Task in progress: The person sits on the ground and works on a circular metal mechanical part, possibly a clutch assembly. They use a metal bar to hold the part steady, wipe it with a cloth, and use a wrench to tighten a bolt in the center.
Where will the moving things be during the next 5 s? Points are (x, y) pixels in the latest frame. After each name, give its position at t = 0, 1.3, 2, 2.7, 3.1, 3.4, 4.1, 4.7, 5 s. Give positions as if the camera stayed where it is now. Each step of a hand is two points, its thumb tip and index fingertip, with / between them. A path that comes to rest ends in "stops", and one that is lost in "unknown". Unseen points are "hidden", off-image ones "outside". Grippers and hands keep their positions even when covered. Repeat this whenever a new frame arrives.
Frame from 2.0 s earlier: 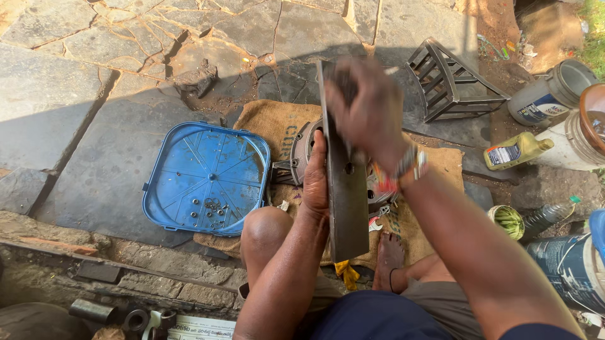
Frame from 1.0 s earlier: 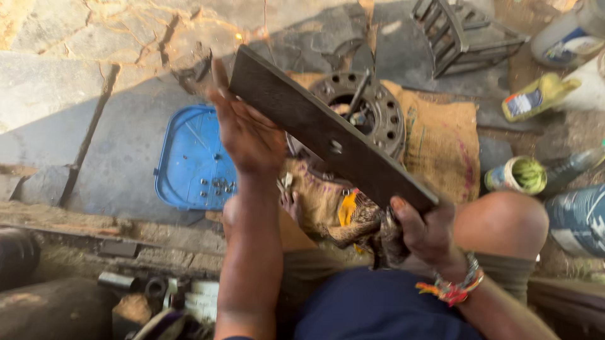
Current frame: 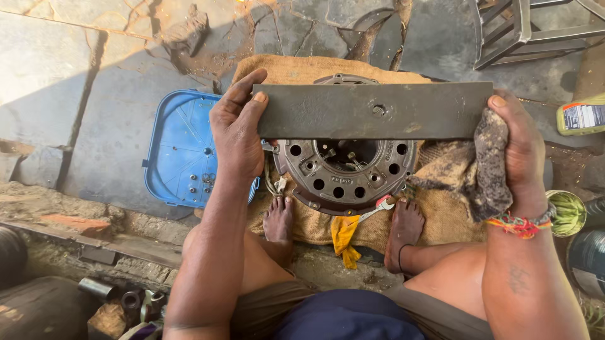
flat metal bar with hole: (374, 110) (360, 125) (350, 140) (344, 144) (342, 146) (345, 147) (345, 152) stops
dirty rag: (470, 170) (452, 178) (430, 190) (461, 190) (435, 200) (427, 198) (415, 203) (409, 210) (405, 211)
round clutch pressure plate with center bolt: (346, 156) (346, 156) (346, 156) (346, 156) (346, 156) (350, 141) (347, 143) (344, 138) (343, 136)
left hand: (262, 98)/(262, 75) (264, 106)/(269, 94) (281, 118)/(279, 110) (280, 126)/(271, 114) (275, 129)/(269, 126) (282, 121)/(273, 124) (267, 103)/(281, 124) (267, 102)/(283, 123) (271, 100)/(287, 123)
right hand: (502, 100)/(484, 91) (460, 120)/(448, 116) (422, 146)/(419, 151) (443, 159)/(452, 151) (414, 176)/(422, 148) (406, 175)/(414, 148) (421, 160)/(413, 168) (415, 175)/(402, 168) (402, 178)/(395, 168)

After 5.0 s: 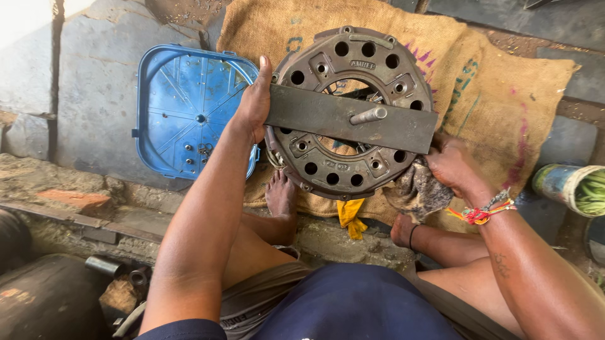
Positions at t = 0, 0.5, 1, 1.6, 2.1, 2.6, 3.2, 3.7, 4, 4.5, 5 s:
flat metal bar with hole: (351, 119) (353, 119) (350, 119) (349, 123) (337, 122) (320, 120) (340, 122) (344, 122) stops
dirty rag: (421, 189) (427, 184) (434, 178) (433, 179) (425, 179) (409, 177) (427, 177) (428, 177) (427, 178) stops
round clutch pressure plate with center bolt: (350, 113) (352, 115) (350, 115) (351, 116) (346, 115) (334, 111) (346, 114) stops
left hand: (262, 59)/(286, 80) (265, 60)/(284, 79) (275, 74)/(286, 92) (277, 69)/(287, 92) (270, 68)/(281, 84) (260, 67)/(276, 77) (270, 68)/(283, 85) (272, 69)/(287, 87) (272, 68)/(287, 87) (272, 70)/(286, 90) (274, 71)/(287, 92)
right hand: (422, 152)/(415, 136) (425, 141)/(420, 133) (433, 131)/(422, 128) (433, 127)/(421, 129) (430, 134)/(420, 132) (411, 138)/(407, 132) (428, 130)/(414, 123) (430, 122)/(415, 118) (428, 125)/(416, 127) (426, 126)/(418, 133) (427, 128)/(414, 132)

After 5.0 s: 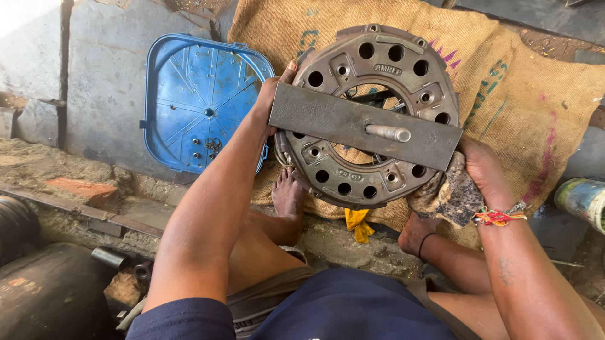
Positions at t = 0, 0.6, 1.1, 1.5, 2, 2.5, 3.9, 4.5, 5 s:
flat metal bar with hole: (365, 127) (362, 122) (366, 120) (366, 118) (367, 119) (370, 116) (364, 76) stops
dirty rag: (448, 194) (449, 189) (471, 190) (471, 199) (469, 191) (472, 194) outside outside (466, 303)
round clutch pressure plate with center bolt: (367, 117) (368, 116) (368, 120) (370, 117) (372, 118) (372, 116) (369, 93) stops
left hand: (291, 64)/(303, 87) (291, 61)/(306, 83) (280, 49)/(298, 69) (278, 49)/(295, 62) (278, 48)/(294, 62) (277, 41)/(288, 57) (187, 266)/(165, 253) (140, 215)/(120, 223) (138, 212)/(122, 215)
right hand: (455, 135)/(439, 137) (454, 134)/(440, 136) (467, 153)/(471, 131) (439, 174)/(464, 115) (443, 172)/(465, 118) (444, 171)/(468, 114) (346, 304)/(338, 250) (355, 308)/(353, 254) (497, 305)/(509, 252)

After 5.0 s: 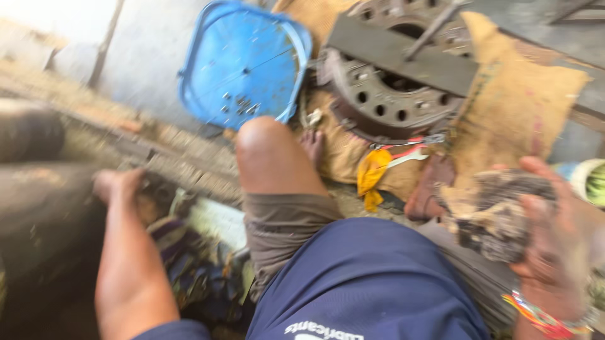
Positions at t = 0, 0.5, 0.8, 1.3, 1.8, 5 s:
dirty rag: (496, 215) (489, 183) (463, 165) (510, 142) (526, 64) (525, 71)
metal cylindrical sleeve: hidden (226, 100) (478, 118) outside (481, 5) (445, 20)
left hand: (159, 158)/(140, 158) (224, 94)/(225, 80) (477, 134)/(470, 122) (504, 41)/(505, 0) (463, 41)/(471, 2) (320, 67)/(304, 36)
right hand: (528, 197)/(530, 166) (508, 170)/(523, 143) (515, 137)/(498, 127) (577, 103)/(540, 99) (585, 7)/(573, 3) (552, 41)/(567, 26)

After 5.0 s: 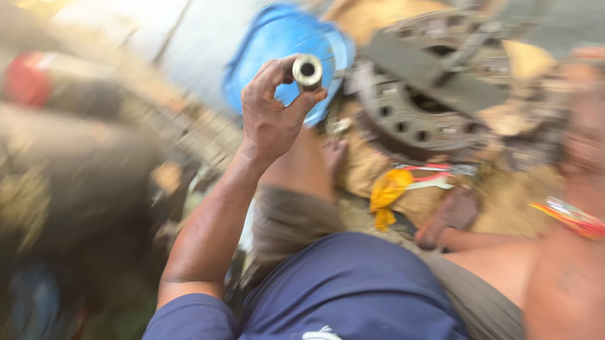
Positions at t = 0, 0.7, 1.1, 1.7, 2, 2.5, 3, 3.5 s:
flat metal bar with hole: (437, 74) (437, 74) (437, 74) (437, 74) (437, 74) (437, 74) (483, 91) (483, 93)
dirty rag: (529, 123) (554, 111) (550, 109) (559, 115) (558, 120) (564, 121) (512, 159) (511, 160)
metal cylindrical sleeve: (306, 72) (500, 66) (489, 77) (480, 76) (477, 78) stops
left hand: (322, 91)/(311, 62) (489, 92)/(501, 56) (472, 101)/(488, 70) (460, 103)/(480, 70) (454, 106)/(472, 73) (458, 104)/(476, 77) (459, 104)/(474, 74) (458, 106)/(468, 79)
right hand: (559, 97)/(577, 86) (548, 85)/(568, 67) (534, 90)/(557, 70) (548, 94)/(569, 76) (547, 99)/(570, 79) (553, 99)/(573, 84) (497, 161)/(510, 141) (497, 163)/(512, 140)

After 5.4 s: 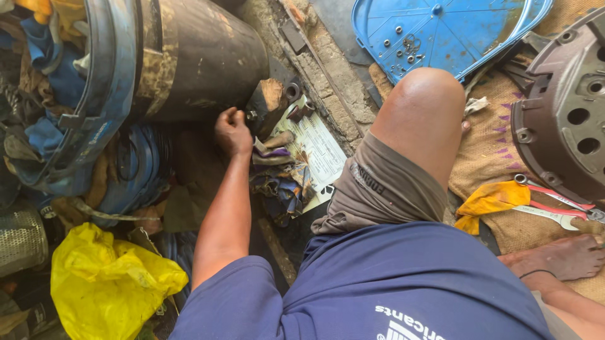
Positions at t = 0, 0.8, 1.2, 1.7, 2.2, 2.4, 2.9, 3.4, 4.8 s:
hex nut: (251, 115) outside outside outside outside outside outside outside outside
left hand: (241, 111)/(235, 109) outside outside outside outside outside outside outside outside
right hand: (534, 179)/(570, 147) outside outside outside outside outside outside outside (596, 206)/outside

